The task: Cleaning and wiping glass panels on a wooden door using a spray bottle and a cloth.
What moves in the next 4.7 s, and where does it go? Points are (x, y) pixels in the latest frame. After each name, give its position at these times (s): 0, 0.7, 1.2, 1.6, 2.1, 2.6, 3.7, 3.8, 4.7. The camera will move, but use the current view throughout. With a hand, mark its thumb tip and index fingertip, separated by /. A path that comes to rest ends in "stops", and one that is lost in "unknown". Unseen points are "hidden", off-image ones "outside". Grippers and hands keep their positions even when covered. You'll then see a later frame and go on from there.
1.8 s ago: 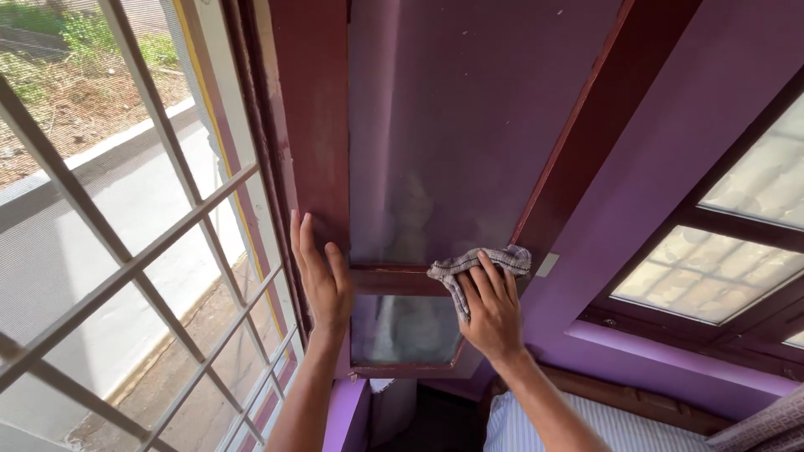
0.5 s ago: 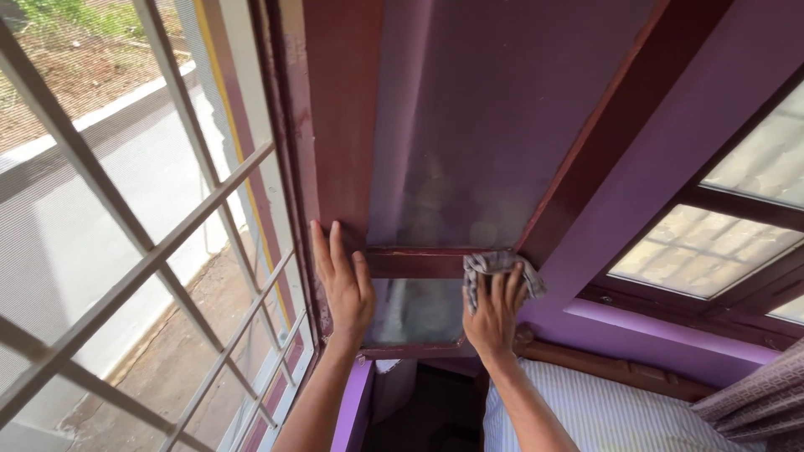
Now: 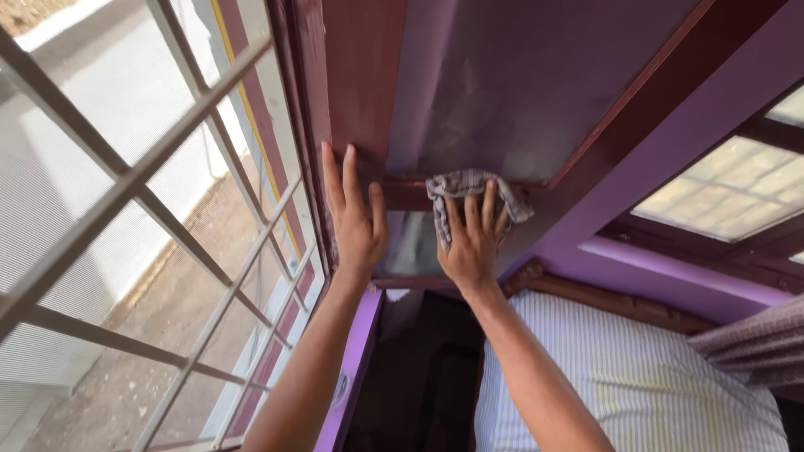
checkered cleaning cloth: (472, 195) (451, 190) (435, 171) (391, 172) (419, 171) (473, 176) (449, 182) (474, 179) (428, 212)
left hand: (373, 183)/(349, 149) (354, 171)/(328, 142) (331, 146)/(302, 126) (337, 154)/(310, 126) (328, 158)/(317, 129) (324, 159)/(315, 130) (324, 156)/(313, 127) (324, 156)/(312, 127) (316, 179)/(306, 149)
right hand: (439, 219)/(446, 194) (431, 215)/(432, 196) (417, 196)/(416, 176) (373, 197)/(373, 169) (406, 192)/(413, 167) (464, 187)/(475, 169) (455, 185)/(466, 168) (474, 185)/(490, 169) (436, 212)/(448, 196)

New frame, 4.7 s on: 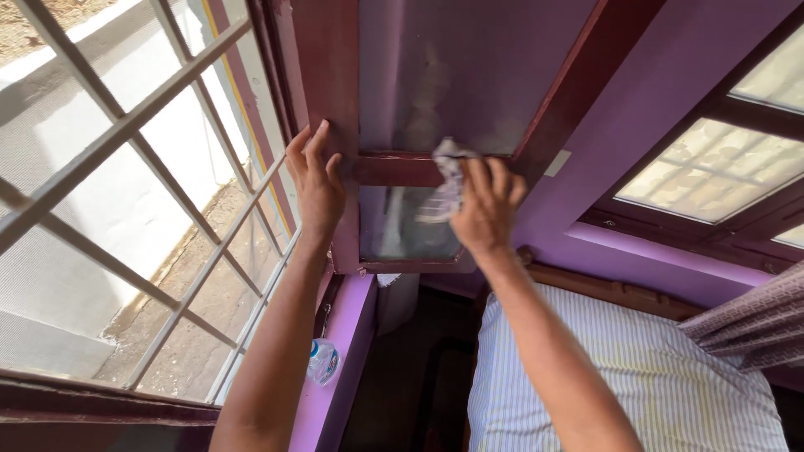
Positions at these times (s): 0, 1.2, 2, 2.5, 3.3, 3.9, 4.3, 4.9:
checkered cleaning cloth: (446, 183) (449, 189) (353, 187) (456, 180) (428, 226) (350, 236) (393, 238) (397, 237)
left hand: (335, 156)/(324, 124) (318, 165)/(304, 133) (312, 171)/(298, 139) (300, 171)/(287, 138) (292, 192)/(285, 152) (296, 199)/(288, 158) (286, 206)/(281, 167) (292, 210)/(285, 171)
right hand: (454, 183)/(465, 165) (450, 194)/(463, 173) (357, 205)/(361, 173) (447, 196)/(459, 173) (461, 223)/(441, 208) (379, 216)/(359, 207) (430, 221)/(405, 209) (426, 227)/(400, 214)

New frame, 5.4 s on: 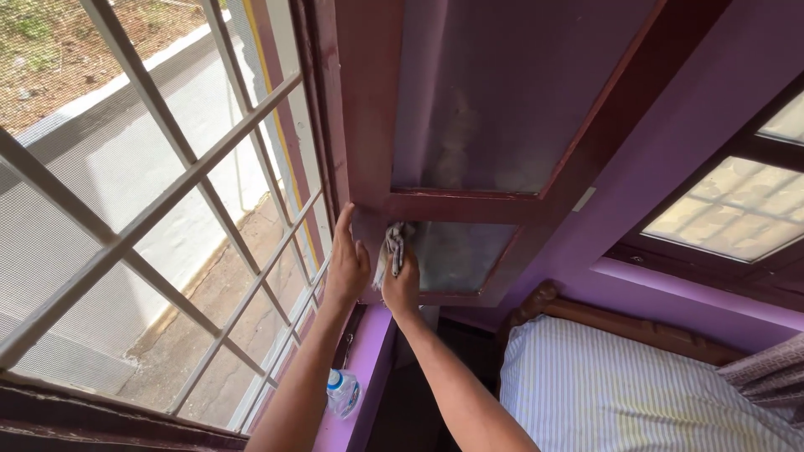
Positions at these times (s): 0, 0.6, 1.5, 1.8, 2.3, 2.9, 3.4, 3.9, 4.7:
checkered cleaning cloth: (394, 249) (395, 261) (446, 251) (407, 242) (341, 236) (281, 224) (235, 352) outside (247, 440)
clear spray bottle with blue label: (342, 392) (342, 392) (342, 392) (342, 392) (321, 318) (346, 308) (391, 369) outside outside
left hand: (357, 244)/(348, 205) (353, 249)/(330, 212) (353, 266)/(332, 235) (305, 327)/(277, 318) (329, 305)/(318, 300) (316, 311)/(297, 334) (326, 389)/(327, 425) outside outside
right hand: (391, 253)/(398, 236) (406, 247)/(401, 237) (467, 239)/(463, 226) (426, 226)/(417, 214) (356, 220)/(342, 214) (290, 197)/(266, 192) (236, 340)/(202, 355) (240, 450)/outside (233, 426)/(216, 440)

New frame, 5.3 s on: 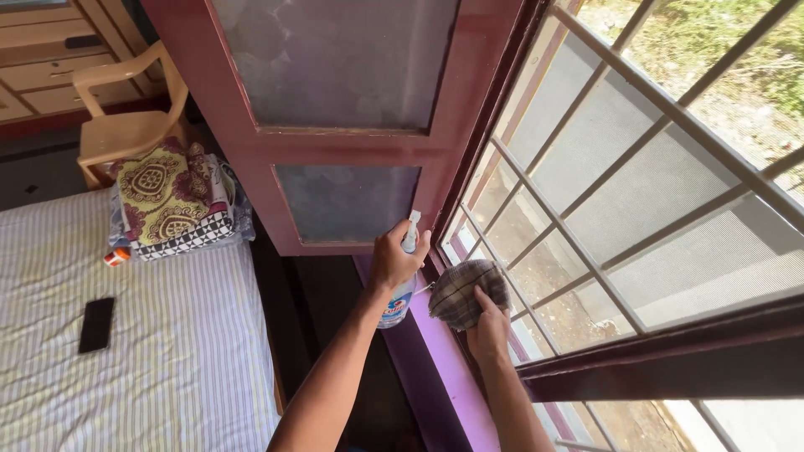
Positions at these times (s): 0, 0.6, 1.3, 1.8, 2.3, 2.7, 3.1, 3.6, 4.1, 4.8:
checkered cleaning cloth: (469, 293) (467, 294) (449, 264) (462, 206) (410, 224) (386, 240) (381, 265) (407, 287) (437, 298) (417, 295)
clear spray bottle with blue label: (398, 286) (384, 324) (375, 231) (349, 214) (277, 248) (227, 280) (241, 321) (279, 328) (312, 317) (268, 333)
left hand: (428, 232)/(416, 242) (412, 280)/(400, 287) (420, 214)/(405, 221) (394, 190)/(377, 204) (319, 203)/(310, 219) (257, 222)/(251, 235) (274, 265)/(269, 280) (331, 282)/(321, 290) (368, 277)/(357, 283) (308, 282)/(295, 293)
right hand: (480, 289)/(480, 280) (480, 290)/(479, 282) (456, 260)/(465, 245) (467, 205)/(473, 191) (417, 221)/(419, 209) (395, 237)/(395, 223) (391, 262)/(392, 248) (419, 283)/(417, 272) (448, 294)/(448, 284) (428, 292)/(426, 283)

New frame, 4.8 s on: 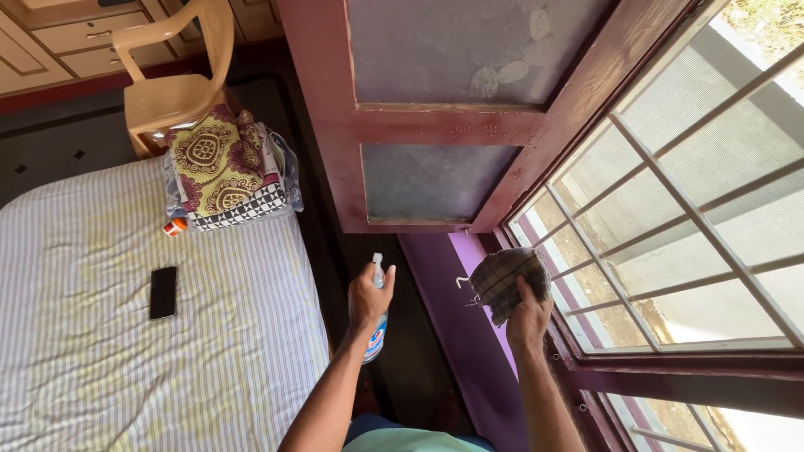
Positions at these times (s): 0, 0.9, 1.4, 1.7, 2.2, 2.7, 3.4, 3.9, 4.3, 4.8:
checkered cleaning cloth: (509, 282) (523, 310) (466, 288) (413, 273) (348, 255) (444, 246) (385, 237) (457, 230) (399, 235) (373, 263)
clear spray bottle with blue label: (374, 324) (451, 326) (378, 331) (350, 333) (326, 324) (360, 307) (343, 317) (357, 309) (342, 316) (334, 320)
left hand: (393, 267)/(379, 278) (489, 279)/(475, 279) (405, 271)/(393, 278) (369, 269)/(356, 280) (339, 265)/(329, 277) (376, 252)/(365, 262) (356, 260)/(346, 267) (372, 255)/(364, 267) (354, 261)/(345, 273) (343, 265)/(336, 275)
right hand: (523, 280)/(517, 270) (539, 305)/(545, 294) (474, 278)/(478, 269) (424, 261)/(422, 255) (360, 250)/(355, 244) (436, 248)/(449, 231) (367, 261)/(383, 227) (452, 243)/(454, 227) (389, 249)/(397, 227) (394, 258)/(388, 250)

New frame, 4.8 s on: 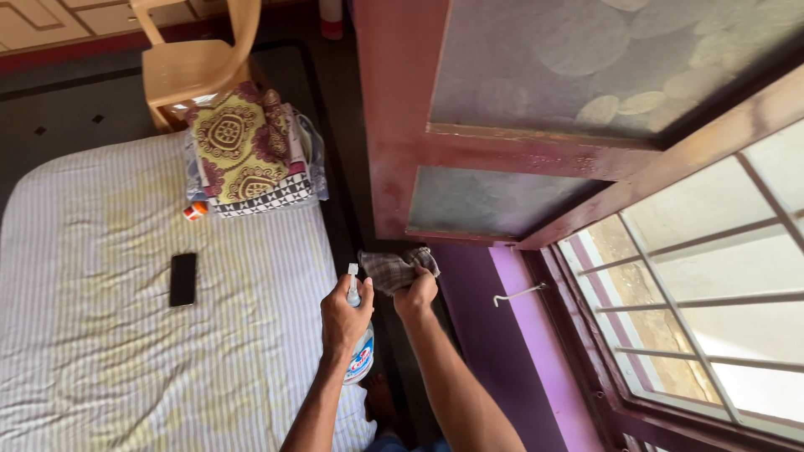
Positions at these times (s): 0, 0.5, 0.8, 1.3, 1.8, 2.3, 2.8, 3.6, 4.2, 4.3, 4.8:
checkered cleaning cloth: (397, 269) (383, 243) (374, 217) (394, 186) (432, 167) (605, 184) (554, 240) (523, 255) (542, 249) (533, 245) (482, 264)
clear spray bottle with blue label: (359, 342) (350, 335) (358, 332) (365, 339) (372, 334) (461, 316) (479, 320) (481, 326) (465, 330) (463, 332) (445, 342)
left hand: (371, 281)/(362, 291) (359, 274)/(352, 287) (371, 266)/(361, 279) (380, 268)/(371, 280) (393, 260)/(381, 275) (495, 253)/(480, 266) (511, 269)/(496, 279) (508, 273)/(494, 282) (496, 276)/(482, 285) (495, 279)/(481, 287) (476, 287)/(463, 297)
right hand: (419, 265)/(414, 255) (399, 236)/(401, 233) (395, 209)/(406, 212) (415, 199)/(409, 169) (403, 208)/(402, 167) (565, 201)/(598, 170) (547, 240)/(566, 229) (528, 248)/(510, 246) (519, 250)/(541, 236) (508, 255)/(529, 237) (509, 256)/(505, 248)

